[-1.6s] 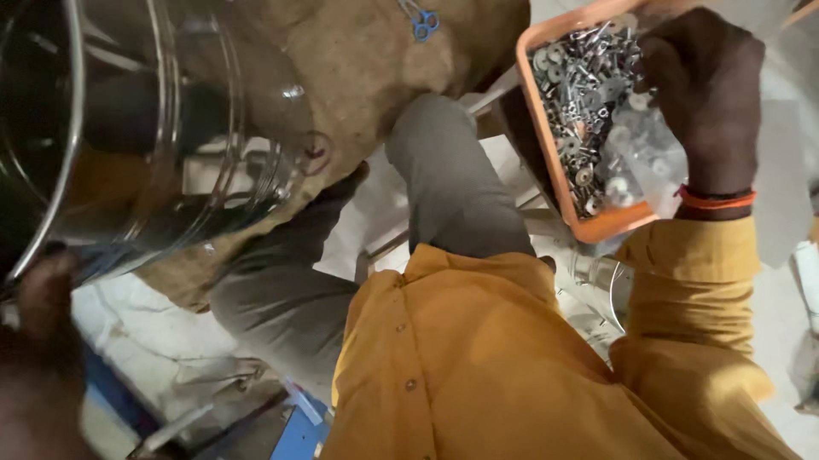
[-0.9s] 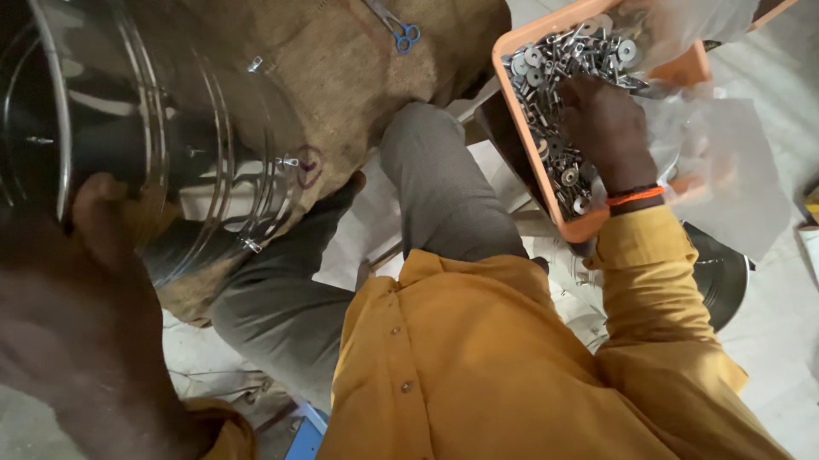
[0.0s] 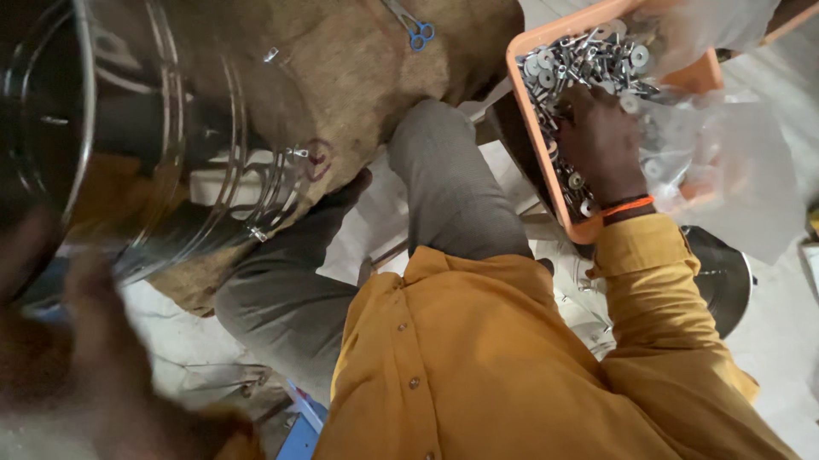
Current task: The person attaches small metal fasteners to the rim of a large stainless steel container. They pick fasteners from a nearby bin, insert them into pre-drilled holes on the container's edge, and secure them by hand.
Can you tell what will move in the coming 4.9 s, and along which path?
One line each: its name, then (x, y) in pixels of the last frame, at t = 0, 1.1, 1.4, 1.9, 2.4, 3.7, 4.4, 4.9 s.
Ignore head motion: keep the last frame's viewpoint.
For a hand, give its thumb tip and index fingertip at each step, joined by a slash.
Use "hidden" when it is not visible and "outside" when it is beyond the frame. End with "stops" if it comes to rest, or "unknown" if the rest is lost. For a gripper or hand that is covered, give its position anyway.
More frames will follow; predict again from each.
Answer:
small white washer: hidden hidden hidden hidden hidden (364, 248) (363, 225) (358, 226)
left hand: (132, 259)/(140, 242) (285, 329)/(268, 317) (226, 325)/(214, 319) (259, 301)/(251, 287) (329, 261)/(325, 250) (363, 248)/(372, 251) (349, 228)/(368, 228) (348, 230)/(361, 232)
right hand: (564, 116)/(562, 97) (609, 80)/(603, 61) (568, 76)/(572, 74) (570, 72)/(575, 68) (629, 80)/(628, 78) (570, 116)/(575, 112) (546, 124)/(554, 122) (378, 224)/(359, 210)

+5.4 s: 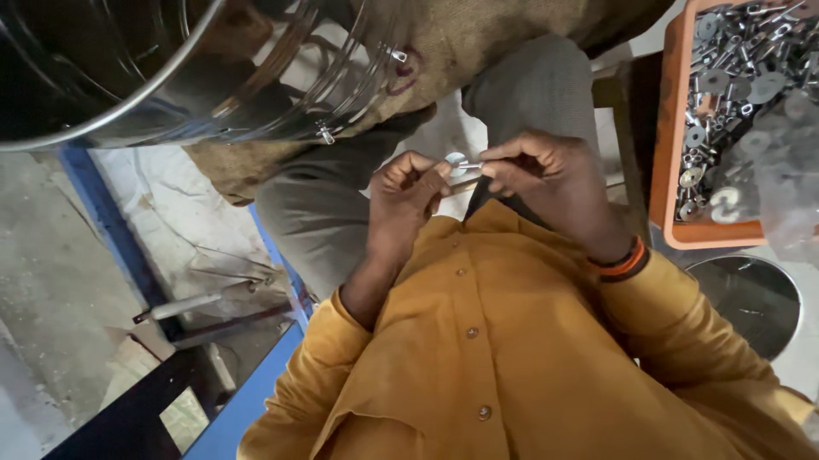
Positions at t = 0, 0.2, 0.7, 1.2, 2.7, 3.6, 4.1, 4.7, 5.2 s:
large stainless steel container: (179, 57) (179, 57) (179, 57) (179, 57) outside outside outside outside outside
small white washer: (454, 164) (449, 165) (456, 139) (381, 1) hidden hidden hidden hidden hidden
small metal bolt fastener: (471, 166) (465, 167) (450, 137) outside (370, 1) outside outside outside outside
left hand: (445, 167)/(440, 180) (449, 167)/(442, 180) (438, 167)/(436, 166) (374, 219)/(381, 204) (325, 2)/outside (323, 15)/outside (316, 18)/outside (331, 13)/(349, 1) outside
right hand: (487, 164)/(483, 157) (480, 179)/(482, 168) (471, 144)/(467, 135) (390, 6)/outside (372, 18)/outside (380, 20)/outside (378, 31)/outside (353, 4)/(370, 20) (383, 24)/outside

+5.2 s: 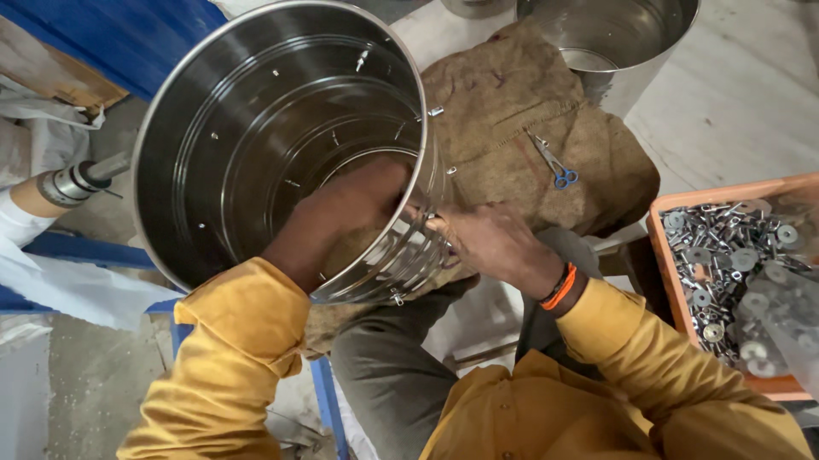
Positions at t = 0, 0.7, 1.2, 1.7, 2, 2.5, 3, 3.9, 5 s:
large stainless steel container: (289, 156) (286, 162) (281, 167) (279, 171) (278, 172) (277, 173) (274, 173) (271, 184) (278, 192)
left hand: (394, 171)/(426, 177) (410, 220)/(417, 200) (416, 221)/(426, 202) (408, 214)/(407, 203) (409, 212)/(408, 200) (409, 212)/(414, 198) (405, 215)/(406, 198) stops
right hand: (441, 227)/(433, 204) (437, 228)/(443, 216) (432, 228)/(442, 219) (434, 227)/(442, 218) (441, 228)/(441, 216) (436, 224)/(442, 219) (433, 226)/(444, 225) (436, 238)/(449, 221) (426, 212)/(435, 225)

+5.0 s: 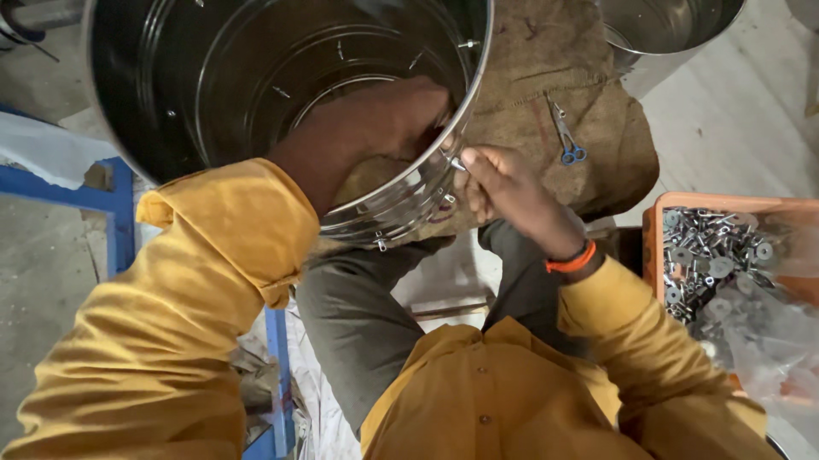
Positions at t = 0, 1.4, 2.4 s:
large stainless steel container: (284, 92) (283, 100) (283, 67)
right hand: (458, 154)/(460, 171) (464, 174)/(479, 169) (457, 170)/(470, 168)

